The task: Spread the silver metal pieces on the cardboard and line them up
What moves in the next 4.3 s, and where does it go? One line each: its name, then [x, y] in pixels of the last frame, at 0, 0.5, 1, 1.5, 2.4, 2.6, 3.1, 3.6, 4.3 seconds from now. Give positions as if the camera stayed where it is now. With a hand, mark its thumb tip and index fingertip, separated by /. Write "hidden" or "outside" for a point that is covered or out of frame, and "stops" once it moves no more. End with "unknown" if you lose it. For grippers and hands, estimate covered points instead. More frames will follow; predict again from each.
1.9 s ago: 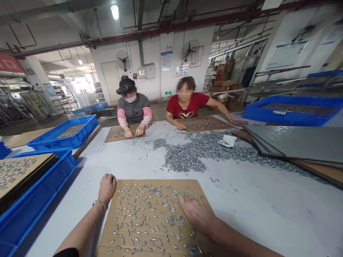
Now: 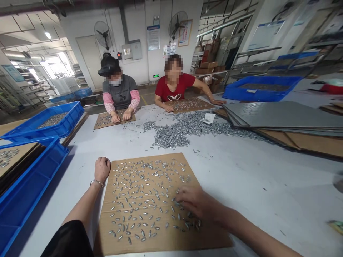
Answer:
small silver metal pieces: [153, 199] [152, 197] [147, 180] [149, 175] [149, 175] [149, 175] [149, 175] [150, 184] [151, 197]
right hand: [183, 197]/[178, 201] [177, 172]/[172, 174] [172, 163]/[170, 165] [192, 148]/[190, 150] [190, 149]/[189, 152] stops

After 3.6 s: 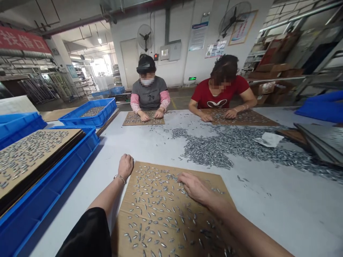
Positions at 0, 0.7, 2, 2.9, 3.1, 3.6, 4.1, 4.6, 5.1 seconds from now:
small silver metal pieces: [171, 194] [169, 208] [166, 198] [168, 203] stops

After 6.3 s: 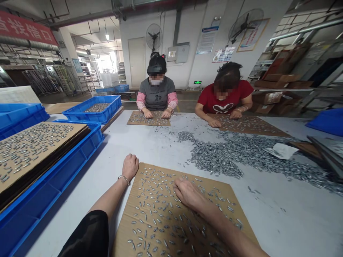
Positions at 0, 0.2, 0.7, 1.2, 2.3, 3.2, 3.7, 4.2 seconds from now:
small silver metal pieces: [173, 210] [174, 210] [175, 211] [174, 206] [178, 215] [176, 212] [179, 215] [178, 216]
right hand: [176, 187]/[177, 192] [170, 185]/[172, 192] [168, 186]/[171, 194] [174, 199]/[176, 207] [184, 197]/[186, 206] [177, 192]/[178, 200] [177, 201]/[178, 209] [193, 198]/[195, 207]

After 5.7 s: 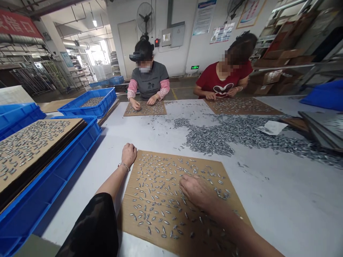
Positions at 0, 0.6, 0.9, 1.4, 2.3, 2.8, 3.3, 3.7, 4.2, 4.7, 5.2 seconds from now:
right hand: [183, 183]/[185, 191] [176, 183]/[178, 192] [176, 182]/[178, 191] [193, 189]/[197, 198] [189, 188]/[190, 196] [188, 194]/[188, 201] [186, 200]/[186, 208] [194, 194]/[197, 203] [203, 217]/[201, 224] [191, 214]/[191, 224] [200, 222]/[198, 229]

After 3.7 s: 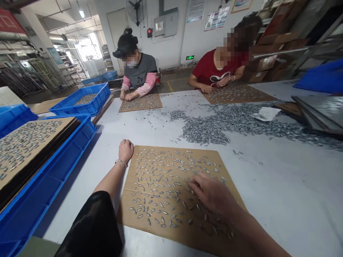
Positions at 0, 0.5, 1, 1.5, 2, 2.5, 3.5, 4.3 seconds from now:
small silver metal pieces: [174, 186] [176, 187] [177, 186] [177, 187] [178, 187] [175, 187] [180, 187] [183, 187]
left hand: [131, 144]/[132, 146] [132, 143]/[132, 145] [132, 143]/[132, 145] [132, 143]/[132, 145] [132, 142]/[132, 145] [129, 140]/[130, 142] [193, 202]/[191, 206] [185, 199]/[187, 204]
right hand: [191, 184]/[194, 193] [200, 205]/[199, 213] [189, 204]/[189, 213] [198, 210]/[196, 217] [188, 218]/[187, 227] [223, 205]/[216, 207] [215, 211]/[213, 221] [202, 219]/[199, 226]

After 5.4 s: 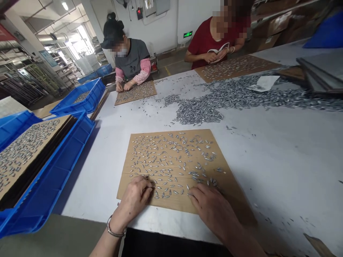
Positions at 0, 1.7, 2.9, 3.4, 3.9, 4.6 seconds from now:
left hand: [149, 187]/[153, 190] [153, 201]/[155, 203] [121, 188]/[124, 192] [131, 192]/[135, 193] [131, 188]/[134, 192] [137, 173]/[139, 178]

